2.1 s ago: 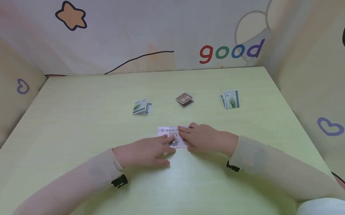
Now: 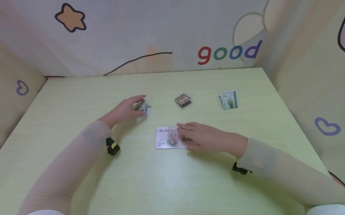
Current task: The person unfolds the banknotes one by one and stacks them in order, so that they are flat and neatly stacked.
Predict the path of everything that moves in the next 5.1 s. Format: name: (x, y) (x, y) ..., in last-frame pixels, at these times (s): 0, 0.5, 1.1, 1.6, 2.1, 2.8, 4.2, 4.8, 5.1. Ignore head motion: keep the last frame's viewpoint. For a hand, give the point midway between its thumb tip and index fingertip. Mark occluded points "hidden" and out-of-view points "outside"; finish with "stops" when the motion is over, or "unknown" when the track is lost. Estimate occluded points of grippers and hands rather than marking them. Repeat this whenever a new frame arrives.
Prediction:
green 2-yuan banknote: (144, 109) (146, 112) (167, 120) (176, 125) (177, 125) (177, 125) (178, 133) (179, 137) (180, 137)
left hand: (150, 105) (150, 101) (168, 108) (176, 113) (169, 114) (165, 123) (169, 134) (172, 138) (178, 149)
right hand: (183, 138) (182, 131) (180, 122) (180, 126) (186, 126) unknown

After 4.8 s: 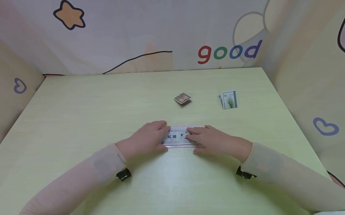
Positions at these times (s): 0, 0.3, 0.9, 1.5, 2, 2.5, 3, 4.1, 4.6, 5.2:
green 2-yuan banknote: (229, 100) (229, 100) (229, 100) (229, 100) (229, 100) (227, 100) (227, 99) (223, 98) (221, 98) (208, 107)
left hand: (172, 137) (178, 149) (177, 152) (178, 151) (179, 149) (177, 147) unknown
right hand: (190, 142) (190, 142) (190, 143) (194, 135) (209, 112) (224, 96) (226, 92) (224, 91) (224, 89) (212, 98)

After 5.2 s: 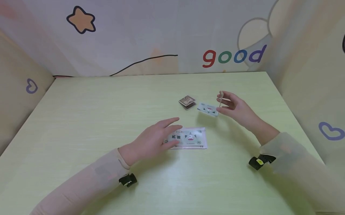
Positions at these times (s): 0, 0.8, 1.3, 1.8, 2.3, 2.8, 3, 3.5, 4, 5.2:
green 2-yuan banknote: (213, 109) (194, 129) (189, 144) (189, 131) (186, 129) (186, 128) (185, 128) (185, 131) (182, 136) (182, 137)
left hand: (182, 133) (188, 116) (192, 127) (181, 118) (176, 118) (175, 118) (175, 119) (178, 130) (175, 134) (182, 151)
right hand: (217, 100) (197, 118) (191, 129) (196, 122) (194, 131) (197, 128) (197, 127) (196, 130) (193, 135) (194, 144)

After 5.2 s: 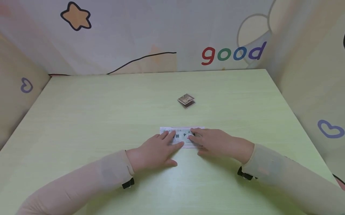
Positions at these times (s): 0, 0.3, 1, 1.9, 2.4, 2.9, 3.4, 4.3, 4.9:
right hand: (194, 143) (189, 143) (187, 142) (189, 142) (192, 142) (191, 139) (195, 137) (198, 143) unknown

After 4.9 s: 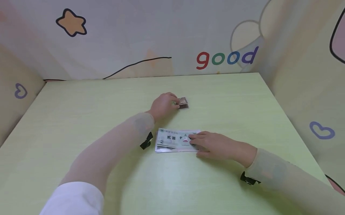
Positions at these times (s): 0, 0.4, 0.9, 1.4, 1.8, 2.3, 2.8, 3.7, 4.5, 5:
small brown banknote: (182, 103) (177, 105) (173, 102) (173, 115) (176, 121) (178, 123) (177, 124) (177, 133) (175, 138) (177, 140)
left hand: (181, 105) (175, 100) (166, 99) (167, 111) (170, 117) (171, 118) (168, 119) (171, 132) (168, 137) (170, 142)

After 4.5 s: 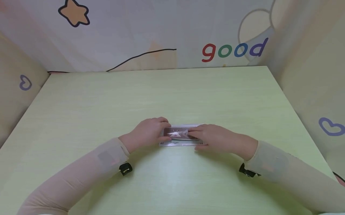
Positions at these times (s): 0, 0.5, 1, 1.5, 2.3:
left hand: (172, 132) (174, 137) (181, 149) stops

